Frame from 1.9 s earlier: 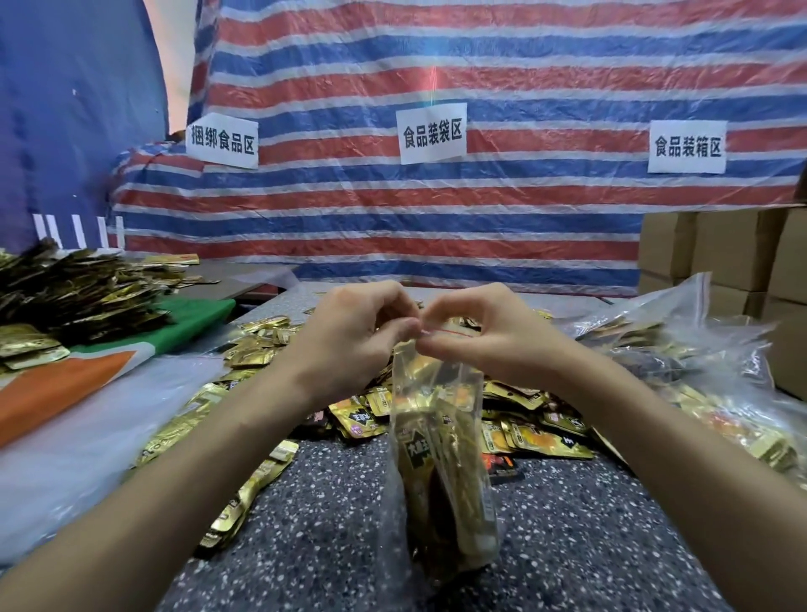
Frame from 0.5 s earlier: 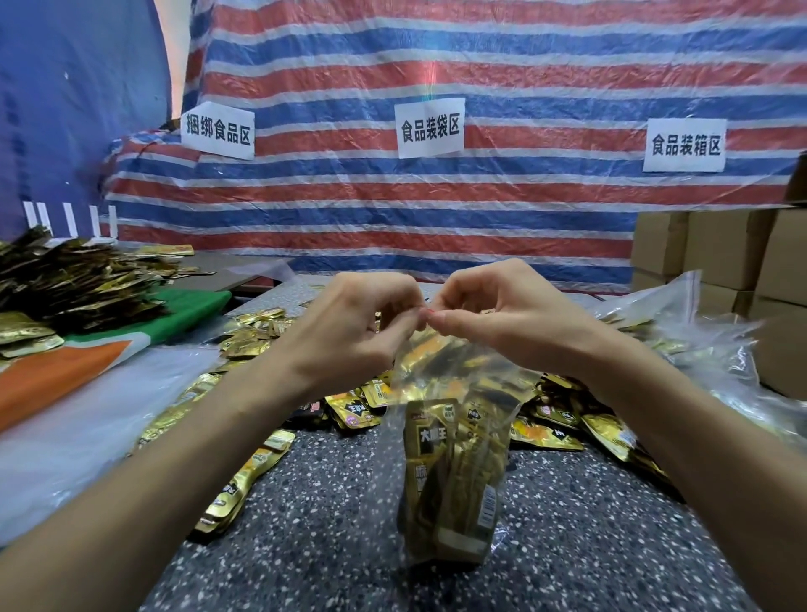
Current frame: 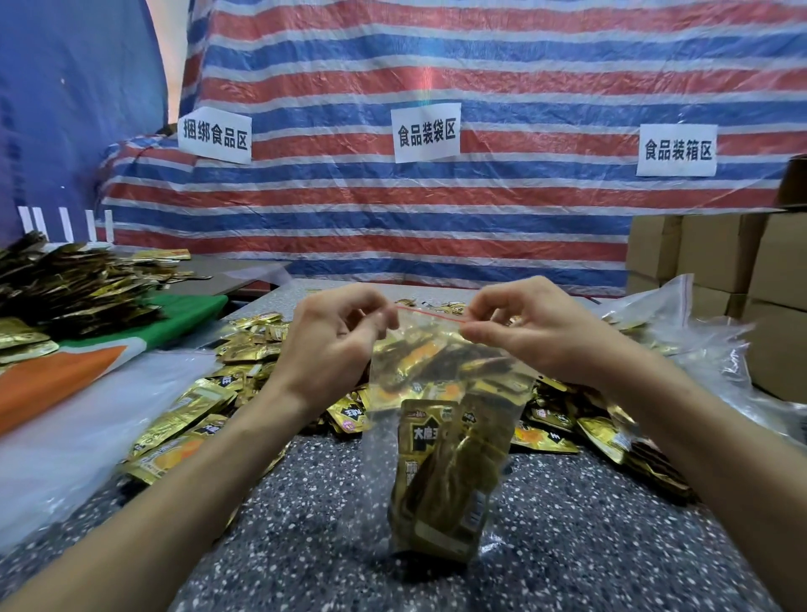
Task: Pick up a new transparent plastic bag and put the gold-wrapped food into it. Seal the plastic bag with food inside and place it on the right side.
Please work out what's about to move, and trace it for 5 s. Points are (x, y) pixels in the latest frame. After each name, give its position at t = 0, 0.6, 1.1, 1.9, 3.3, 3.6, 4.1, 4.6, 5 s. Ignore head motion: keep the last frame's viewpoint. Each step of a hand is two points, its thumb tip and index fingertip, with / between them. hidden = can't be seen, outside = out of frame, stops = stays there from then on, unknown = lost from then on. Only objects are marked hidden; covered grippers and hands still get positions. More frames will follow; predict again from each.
clear zip bag of gold snack packets: (444, 439) (443, 439) (445, 440) (452, 418) (615, 299) (599, 325) stops
left hand: (389, 311)/(400, 329) (368, 317)/(377, 335) (361, 319)/(370, 337) (374, 338)/(381, 356) (409, 307)/(423, 328) (406, 336)/(416, 350) (302, 410)/(294, 388) (126, 445)/(133, 441) (130, 420)/(131, 431)
right hand: (454, 329)/(460, 338) (499, 344)/(505, 353) (516, 347)/(521, 358) (504, 361)/(508, 346) (553, 304)/(554, 322) (470, 359)/(471, 370) (417, 396)/(418, 391) (420, 406)/(418, 401) (418, 406)/(415, 403)

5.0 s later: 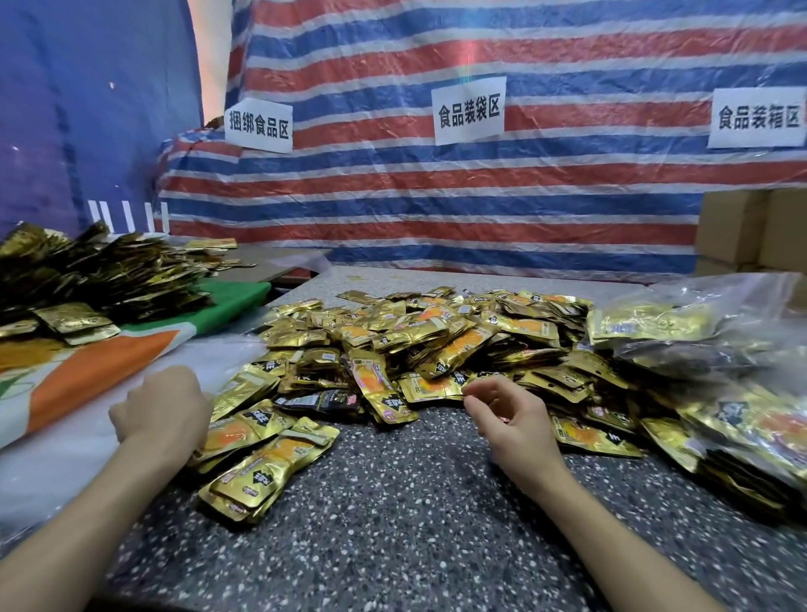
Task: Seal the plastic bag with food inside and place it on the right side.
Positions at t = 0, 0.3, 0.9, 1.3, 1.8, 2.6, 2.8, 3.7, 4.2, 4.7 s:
transparent zip bag with red seal: (170, 379) (285, 345) (467, 378) (445, 404) (456, 412) (475, 413) (483, 463) stops
bundle of gold snack packets: hidden hidden hidden hidden hidden hidden hidden (575, 368) (582, 358) (532, 348)
left hand: (182, 403)/(183, 413) (321, 359)/(319, 369) (494, 444)/(486, 432) (404, 359)/(465, 404) (451, 403)/(438, 422) (455, 356)/(435, 364) (488, 390)/(472, 312) (464, 389)/(452, 361) (464, 388)/(455, 362) (468, 394)/(458, 398)
right hand: (463, 400)/(460, 396) (460, 399)/(457, 395) (464, 405)/(460, 389) (462, 406)/(462, 405) (476, 389)/(490, 408) (531, 383)/(534, 410) (524, 397)/(507, 397) (583, 377)/(586, 350) (613, 333)/(588, 339) (574, 334)/(554, 346)

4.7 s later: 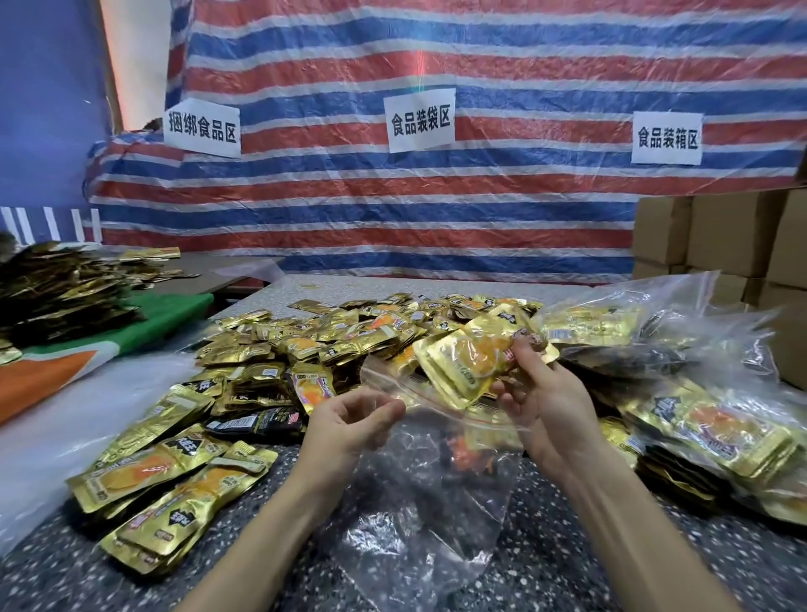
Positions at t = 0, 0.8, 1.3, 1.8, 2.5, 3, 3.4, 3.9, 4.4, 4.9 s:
transparent zip bag with red seal: (426, 486) (379, 495) (407, 483) (373, 452) (389, 470) (438, 473) (452, 446) (477, 453) (473, 460) (470, 460)
bundle of gold snack packets: (477, 355) (456, 426) (455, 412) (371, 371) (368, 367) (424, 412) (449, 458) (479, 499) (474, 503) (472, 507)
left hand: (408, 407)/(400, 411) (390, 390)/(386, 393) (434, 462)/(431, 419) (389, 397)/(386, 385) (367, 367)/(365, 371) (403, 394)/(390, 392) (382, 381)/(393, 381) (339, 419)/(337, 397) (329, 417)/(301, 377) (301, 394)/(289, 374)
right hand: (514, 339)/(498, 351) (453, 377)/(440, 378) (452, 360)/(449, 368) (424, 432)/(424, 421) (450, 378)/(449, 364) (468, 356)/(455, 351) (523, 332)/(507, 333) (537, 333)/(522, 333) (520, 339)/(504, 341) (505, 347)/(494, 344)

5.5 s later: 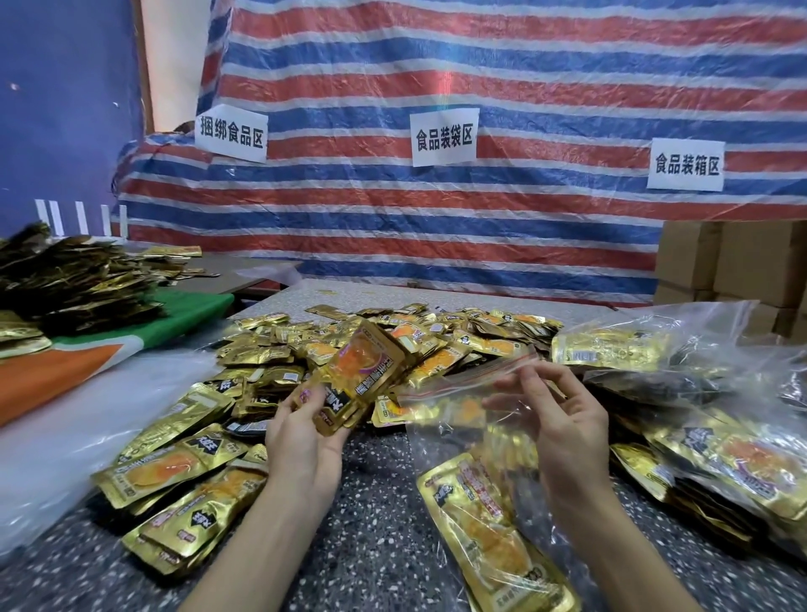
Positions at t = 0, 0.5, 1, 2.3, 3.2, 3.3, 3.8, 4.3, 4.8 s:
transparent zip bag with red seal: (485, 486) (477, 506) (484, 517) (478, 503) (487, 501) (487, 501) (480, 506) (497, 513) (505, 520)
bundle of gold snack packets: (492, 536) (487, 548) (486, 562) (484, 554) (485, 540) (481, 540) (484, 559) (503, 576) (523, 606)
bundle of gold snack packets with one black packet: (356, 376) (383, 372) (406, 408) (367, 358) (399, 354) (403, 357) (415, 412) (459, 431) (482, 456)
left hand: (326, 391)/(320, 380) (349, 389)/(368, 372) (400, 399)/(380, 393) (361, 371)/(368, 358) (399, 352)/(390, 330) (405, 361)/(397, 335) (390, 418)/(411, 385) (413, 416)/(433, 387) (443, 422)/(475, 423)
right hand: (527, 371)/(511, 372) (482, 394)/(476, 412) (472, 403)/(468, 424) (487, 387)/(480, 385) (487, 365)/(476, 357) (491, 365)/(474, 356) (471, 375)/(458, 368) (500, 378)/(468, 357) (471, 378)/(451, 363)

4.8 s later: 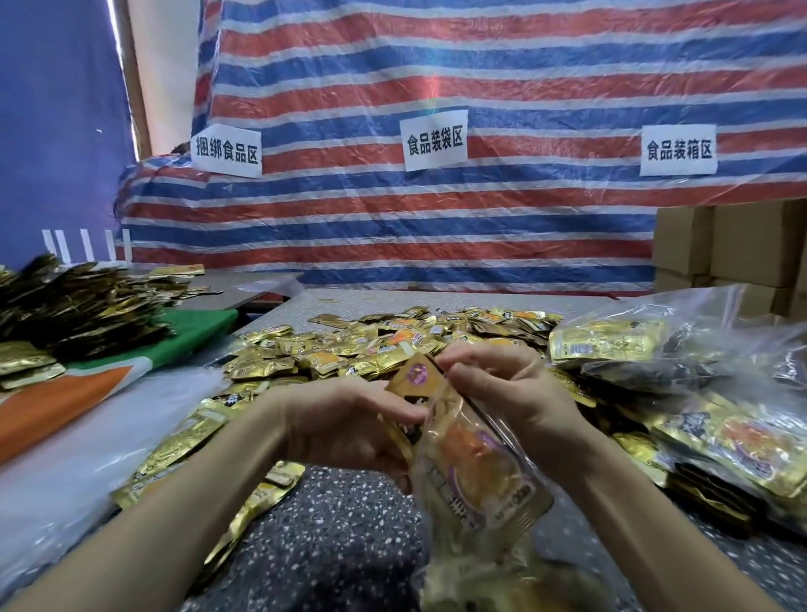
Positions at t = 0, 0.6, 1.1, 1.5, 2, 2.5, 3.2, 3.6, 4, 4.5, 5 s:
transparent zip bag with red seal: (492, 511) (511, 478) (470, 468) (478, 467) (470, 460) (461, 466) (454, 464) (450, 464) (443, 442) (448, 449) (467, 455)
bundle of gold snack packets: (511, 589) (514, 563) (444, 534) (461, 543) (429, 513) (416, 491) (419, 478) (411, 484) (413, 454) (415, 458) (427, 470)
bundle of gold snack packets with one black packet: (469, 452) (505, 415) (493, 387) (497, 402) (486, 420) (477, 460) (458, 502) (460, 510) (445, 500) (457, 512) (472, 523)
left hand: (434, 422)/(467, 421) (455, 441)/(457, 434) (433, 390)/(415, 382) (432, 371)/(427, 370) (421, 350)/(396, 354) (453, 391)/(450, 398) (399, 354)/(377, 350) (402, 358)/(385, 362) (384, 309)/(383, 315) (368, 338)/(367, 330) (368, 348)/(384, 351)
right hand: (455, 379)/(437, 366) (531, 326)/(521, 322) (551, 323)/(546, 322) (545, 324)/(541, 324) (547, 319)/(540, 321) (545, 324)/(536, 342) (502, 369)/(491, 337) (513, 373)/(519, 386) (530, 351)/(526, 342) (553, 352)/(532, 350) (569, 352)/(547, 324)

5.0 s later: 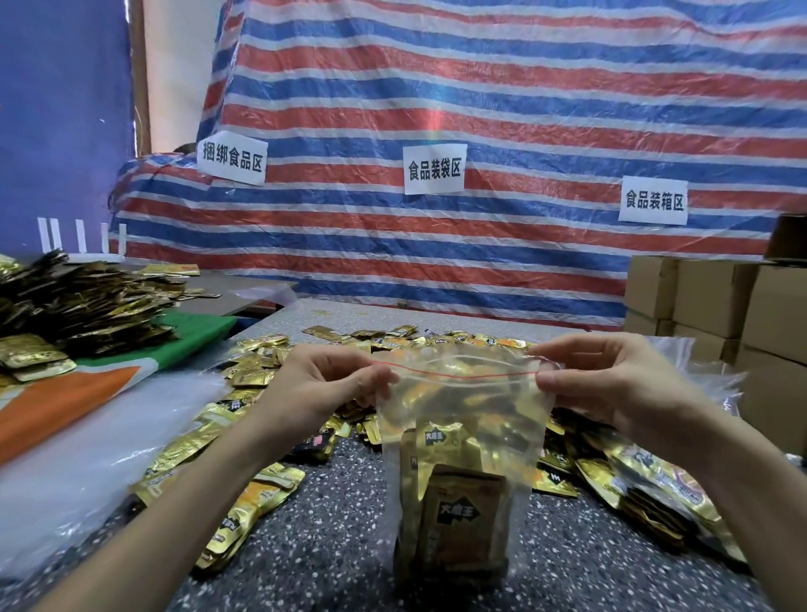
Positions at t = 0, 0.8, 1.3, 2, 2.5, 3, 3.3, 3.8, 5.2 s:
transparent zip bag with red seal: (459, 469) (462, 506) (461, 512) (472, 519) (462, 507) (443, 494) (410, 485) (379, 472) (443, 490)
bundle of gold snack packets: (426, 480) (432, 527) (432, 531) (436, 536) (427, 523) (410, 505) (373, 503) (344, 495) (419, 475)
bundle of gold snack packets with one black packet: (460, 524) (492, 544) (491, 552) (497, 560) (482, 555) (454, 548) (415, 538) (381, 527) (439, 538)
left hand: (383, 375)/(394, 378) (436, 400)/(434, 410) (427, 398)/(428, 402) (435, 405)/(431, 417) (435, 380)/(423, 404) (392, 376)/(398, 394) (350, 368)/(360, 390) (340, 349)/(355, 365) (490, 375)/(487, 378)
right hand: (544, 392)/(528, 367) (435, 407)/(428, 386) (430, 403)/(432, 404) (434, 407)/(437, 414) (433, 388)/(432, 395) (504, 400)/(510, 414) (544, 407)/(537, 413) (454, 418)/(448, 418) (500, 376)/(491, 378)

